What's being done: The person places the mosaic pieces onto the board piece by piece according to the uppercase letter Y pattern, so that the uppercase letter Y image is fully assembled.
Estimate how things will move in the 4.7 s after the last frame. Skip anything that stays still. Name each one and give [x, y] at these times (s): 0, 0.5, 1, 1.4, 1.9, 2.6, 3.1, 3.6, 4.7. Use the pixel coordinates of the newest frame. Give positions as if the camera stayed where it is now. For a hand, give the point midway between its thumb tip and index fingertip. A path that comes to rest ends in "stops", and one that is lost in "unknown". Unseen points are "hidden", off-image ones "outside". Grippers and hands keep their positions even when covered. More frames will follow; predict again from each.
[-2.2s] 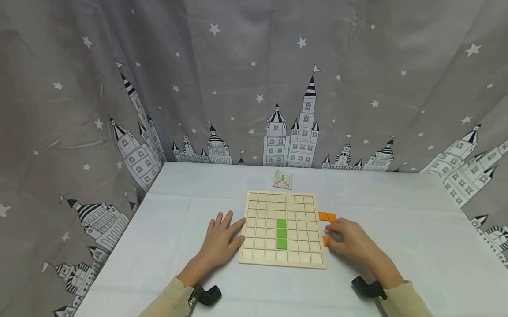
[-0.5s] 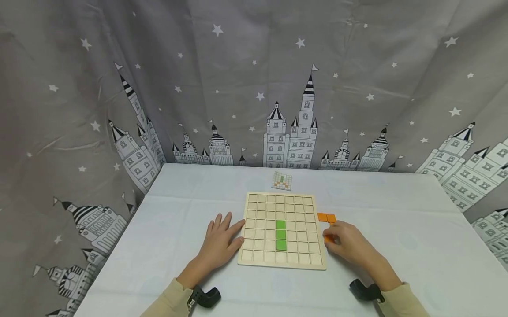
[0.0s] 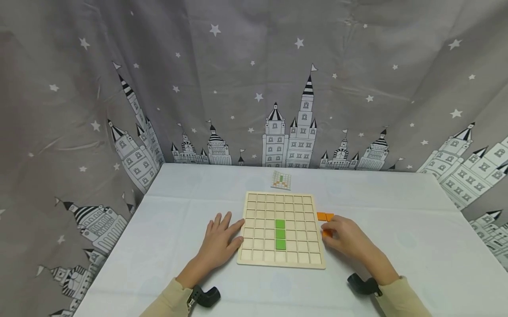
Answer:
orange square mosaic tile: [327, 233] [316, 224] [300, 215] [287, 209] [279, 206] [271, 210] stops
right hand: [312, 233] [303, 224] [287, 215] [273, 212] [267, 209] [257, 212] stops

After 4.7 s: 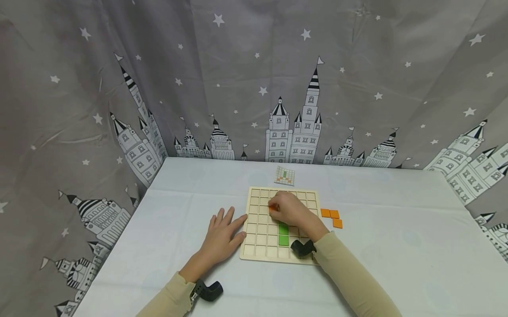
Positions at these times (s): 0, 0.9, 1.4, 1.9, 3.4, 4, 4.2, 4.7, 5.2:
right hand: [261, 210] [303, 206] [316, 211] [325, 218] [320, 224] stops

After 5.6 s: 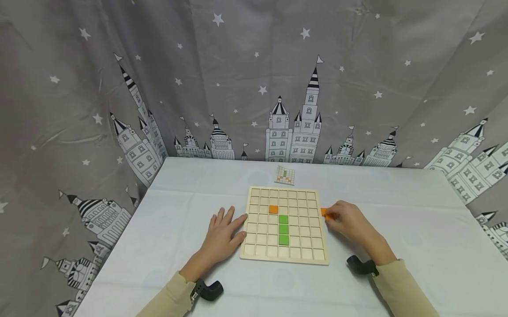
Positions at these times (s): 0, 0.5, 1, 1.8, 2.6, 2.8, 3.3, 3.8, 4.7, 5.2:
orange square mosaic tile: [330, 217] [317, 212] [303, 208] [281, 201] [266, 199] stops
right hand: [316, 216] [304, 210] [289, 208] [269, 203] [254, 201] [253, 202] [252, 202] [252, 201] [257, 198] [263, 199]

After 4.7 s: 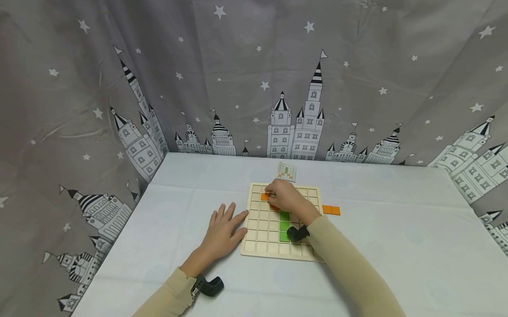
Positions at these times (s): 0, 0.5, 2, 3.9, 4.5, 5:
right hand: [258, 195] [264, 196] [264, 200] [323, 208] stops

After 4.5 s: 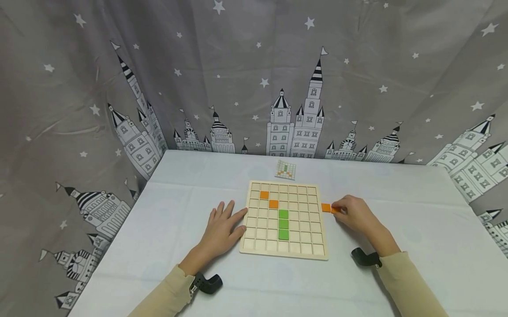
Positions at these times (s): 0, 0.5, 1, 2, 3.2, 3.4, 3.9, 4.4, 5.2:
orange square mosaic tile: [336, 210] [337, 211] [338, 207] [312, 201] [296, 205] stops
right hand: [323, 210] [324, 210] [324, 207] [299, 201] [283, 205] stops

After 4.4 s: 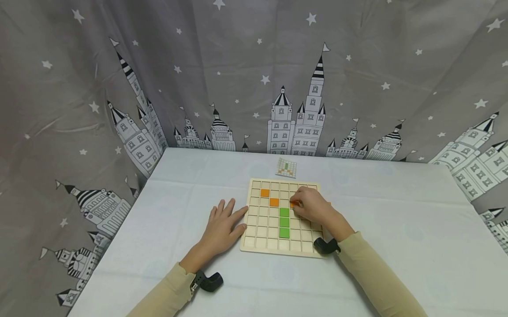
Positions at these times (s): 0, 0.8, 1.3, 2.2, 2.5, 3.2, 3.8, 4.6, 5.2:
right hand: [282, 204] [282, 203] [282, 203] [309, 200] [315, 202] stops

